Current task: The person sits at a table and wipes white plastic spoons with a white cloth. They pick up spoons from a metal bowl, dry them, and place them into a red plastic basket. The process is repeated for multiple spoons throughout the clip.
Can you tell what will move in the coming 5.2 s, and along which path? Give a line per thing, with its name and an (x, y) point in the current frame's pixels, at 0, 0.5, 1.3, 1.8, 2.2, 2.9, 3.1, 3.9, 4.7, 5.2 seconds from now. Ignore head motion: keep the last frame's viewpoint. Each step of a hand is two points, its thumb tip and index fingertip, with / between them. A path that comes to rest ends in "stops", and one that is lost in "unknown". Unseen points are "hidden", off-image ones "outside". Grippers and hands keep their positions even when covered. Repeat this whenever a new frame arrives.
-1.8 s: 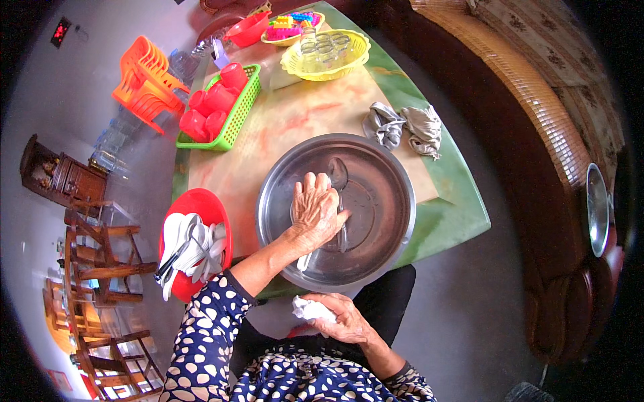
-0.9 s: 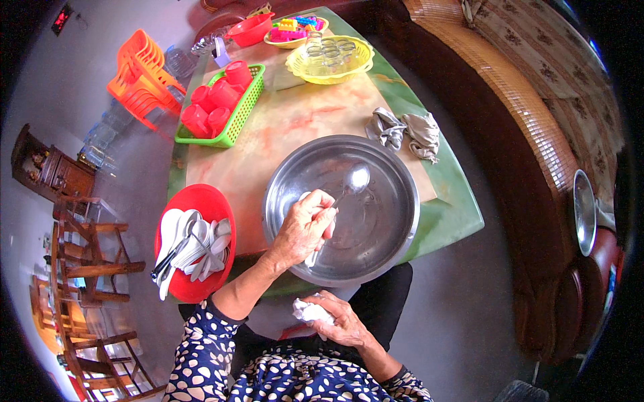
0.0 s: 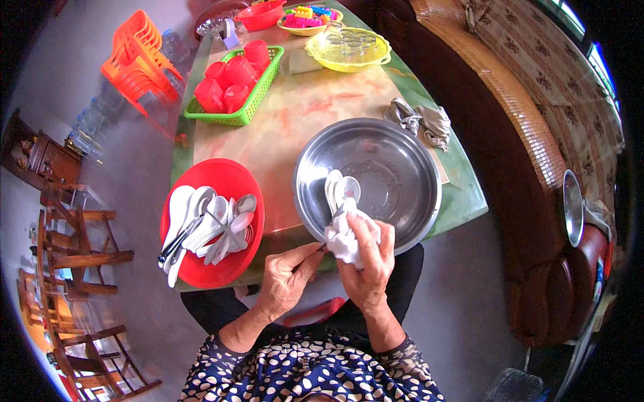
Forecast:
white cloth: (347, 235) (328, 256) (322, 253) (319, 248) (326, 245) (301, 247) (306, 243) (294, 234) (290, 239) (280, 266)
metal spoon: (323, 247) (308, 263) (305, 270) (301, 271) (297, 257) (292, 266) (292, 262) (282, 258) (280, 259) (282, 240)
left hand: (321, 257)/(324, 242) (306, 272)/(308, 259) (299, 282)/(298, 273) (299, 281)/(294, 271) (293, 274)/(296, 258) (288, 278)/(297, 262) (288, 277)/(297, 260) (278, 278)/(289, 258) (277, 277)/(287, 260) (276, 278)/(287, 271)
right hand: (345, 249)/(352, 216) (327, 272)/(323, 244) (320, 272)/(320, 239) (318, 258)/(318, 229) (328, 243)/(331, 219) (312, 263)/(300, 237) (314, 258)/(307, 231) (300, 253)/(292, 226) (297, 253)/(287, 228) (288, 281)/(273, 260)

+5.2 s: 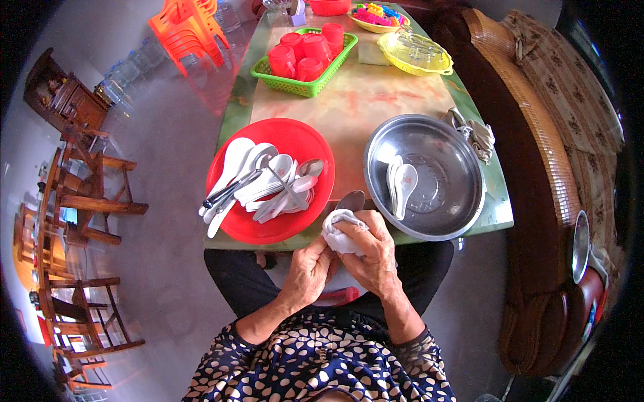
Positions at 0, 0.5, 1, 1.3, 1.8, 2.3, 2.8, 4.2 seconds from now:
white cloth: (342, 231) (363, 216) (355, 230) (341, 237) (332, 267) (329, 243) (332, 275) (338, 288)
metal spoon: (344, 208) (337, 218) (349, 227) (335, 235) (320, 234) (321, 230) (306, 224) (307, 233)
left hand: (332, 244)/(341, 240) (335, 239)/(329, 232) (327, 240)/(323, 226) (335, 200)/(332, 197) (316, 194)/(309, 208) (318, 196)/(310, 209) (297, 176)/(292, 197) (298, 197)/(299, 199)
right hand: (344, 248)/(338, 224) (366, 214)/(371, 199) (348, 224)/(342, 221) (324, 235)/(322, 234) (322, 271)/(321, 271) (315, 247)/(314, 246) (317, 281)/(318, 280) (320, 295)/(318, 291)

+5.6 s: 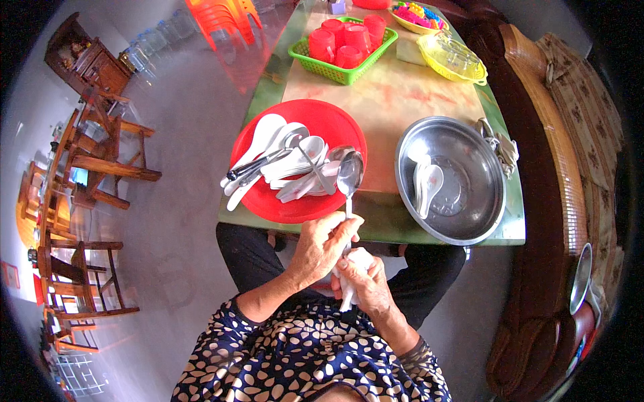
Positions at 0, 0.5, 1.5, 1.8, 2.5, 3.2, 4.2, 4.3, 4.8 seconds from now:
white cloth: (355, 267) (367, 232) (370, 215) (360, 237) (352, 234) (365, 223) (337, 260) (334, 261) (342, 271)
metal spoon: (349, 206) (341, 217) (351, 233) (346, 239) (340, 248) (341, 225) (326, 203) (322, 201) (301, 162)
left hand: (355, 222)/(357, 224) (339, 235)/(343, 249) (342, 252)/(346, 256) (338, 254)/(340, 243) (334, 261)/(331, 251) (336, 246)/(344, 241) (322, 220)/(333, 221) (320, 217)/(331, 219) (301, 170)/(297, 165)
right hand: (342, 261)/(336, 268) (365, 250)/(369, 217) (370, 233)/(365, 203) (363, 258)/(353, 227) (357, 252)/(346, 223) (361, 213)/(360, 195) (321, 264)/(327, 244) (319, 267)/(325, 248) (331, 278)/(335, 262)

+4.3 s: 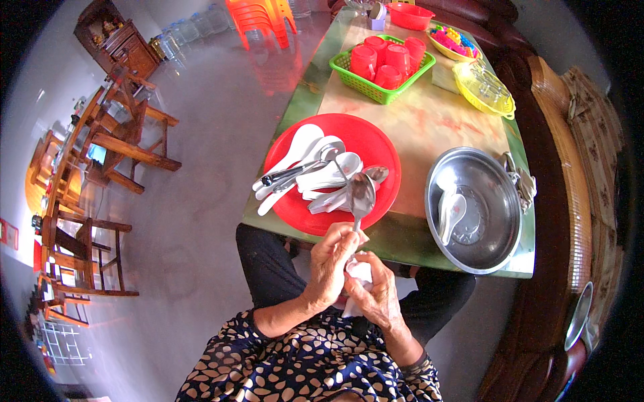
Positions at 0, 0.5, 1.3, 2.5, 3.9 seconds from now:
white cloth: (358, 277) (362, 287) (367, 294) (398, 289) (453, 234)
metal spoon: (358, 219) (338, 176) (346, 174) stops
white soup spoon: (453, 214) (453, 214) (453, 214) (456, 206) (439, 229)
left hand: (353, 234)/(362, 237) (337, 185)/(333, 179) (384, 203)/(384, 194) (444, 216)/(435, 207) (433, 231)/(433, 225)
right hand: (344, 281)/(351, 263) (351, 293)/(356, 277) (361, 298)/(361, 280) (393, 291)/(388, 275) (443, 248)/(463, 226)

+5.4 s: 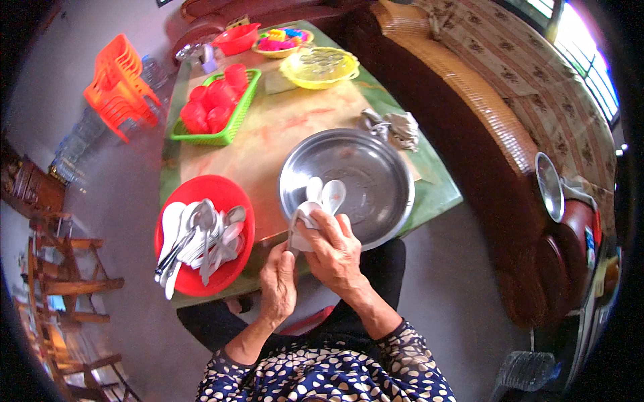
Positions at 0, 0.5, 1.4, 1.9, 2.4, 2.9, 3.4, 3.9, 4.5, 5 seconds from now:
white cloth: (305, 225) (343, 214) (327, 215) (311, 216) (317, 207) (292, 257) (297, 235) (281, 277) (288, 238) (315, 214)
white soup spoon: (293, 237) (320, 227) (319, 243) (307, 245) (305, 246) (280, 226) (273, 221) (262, 227) (285, 269) (266, 245)
left hand: (283, 249)/(293, 241) (313, 248)/(312, 231) (315, 264)/(322, 256) (294, 260)/(306, 248) (299, 269)/(308, 257) (256, 252)/(283, 243) (244, 245)/(277, 227) (256, 241)/(273, 231) (290, 273)/(293, 259) (247, 253)/(266, 231)
right hand: (310, 249)/(299, 226) (339, 224)/(344, 195) (327, 206)/(327, 193) (323, 215)/(327, 191) (320, 210)/(315, 196) (290, 271)/(279, 244) (273, 251)/(282, 217) (287, 289)/(267, 268) (286, 249)/(282, 222) (316, 214)/(317, 199)

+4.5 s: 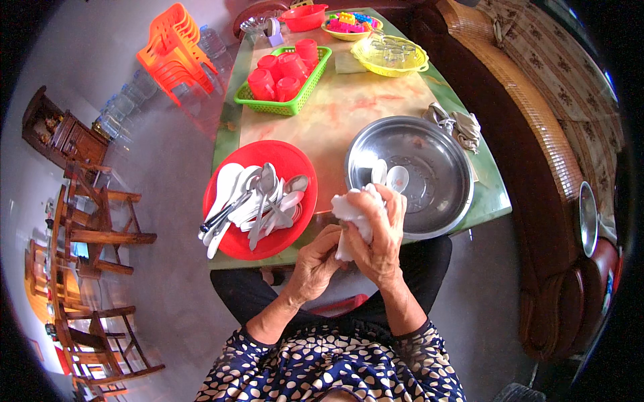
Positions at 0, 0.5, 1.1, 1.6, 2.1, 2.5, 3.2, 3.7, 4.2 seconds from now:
white cloth: (356, 212) (384, 194) (326, 246) (326, 245) (327, 221) (330, 235) (333, 234) (316, 246) (314, 283)
white soup spoon: (343, 244) (329, 217) (326, 216) (320, 216) (329, 251) (329, 220) (321, 215) (308, 217) (301, 228)
left hand: (348, 249)/(353, 236) (310, 221)/(330, 204) (304, 216)/(331, 215) (299, 219)/(322, 212) (309, 226)/(332, 214) (308, 223)/(326, 207) (311, 220)/(318, 202) (294, 220)/(307, 199) (283, 219)/(301, 205)
right hand: (350, 224)/(355, 195) (386, 194)/(388, 180) (328, 255)/(329, 226) (327, 263)/(322, 224) (325, 235)/(333, 206) (330, 249)/(327, 221) (323, 244)/(340, 219) (318, 260)/(313, 230) (323, 292)/(304, 266)

